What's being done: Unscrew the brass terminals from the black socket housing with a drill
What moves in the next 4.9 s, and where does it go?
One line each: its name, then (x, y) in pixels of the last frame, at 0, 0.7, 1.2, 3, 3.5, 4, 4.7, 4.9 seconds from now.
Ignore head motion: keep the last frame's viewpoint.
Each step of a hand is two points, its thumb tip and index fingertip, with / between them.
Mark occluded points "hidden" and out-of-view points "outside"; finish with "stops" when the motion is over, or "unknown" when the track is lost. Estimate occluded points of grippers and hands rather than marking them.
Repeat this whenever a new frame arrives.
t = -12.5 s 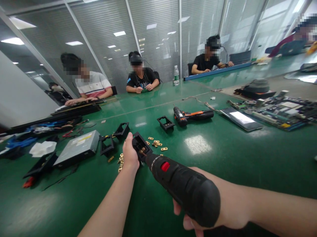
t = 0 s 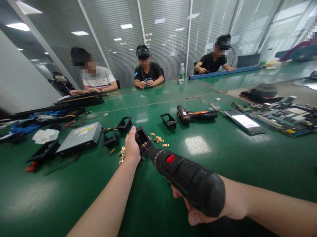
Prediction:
black cordless drill with red switch: (190, 182) (188, 186) (188, 183) (195, 168) (193, 176) (193, 165) (195, 166) (192, 165)
right hand: outside/(192, 210) outside/(190, 215) outside/(194, 215) (190, 194)/(176, 173) (193, 200)/(181, 186) (191, 191)/(191, 178) (178, 164)/(178, 166) (178, 157)/(176, 164)

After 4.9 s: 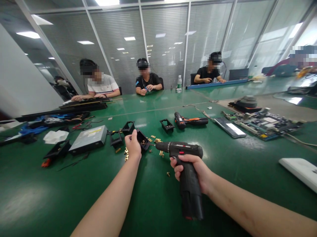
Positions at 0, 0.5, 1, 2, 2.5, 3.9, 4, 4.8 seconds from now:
right hand: (174, 154)/(173, 159) (181, 161)/(173, 165) (179, 164)/(172, 164) (179, 164)/(172, 165) (178, 166)/(171, 166) stops

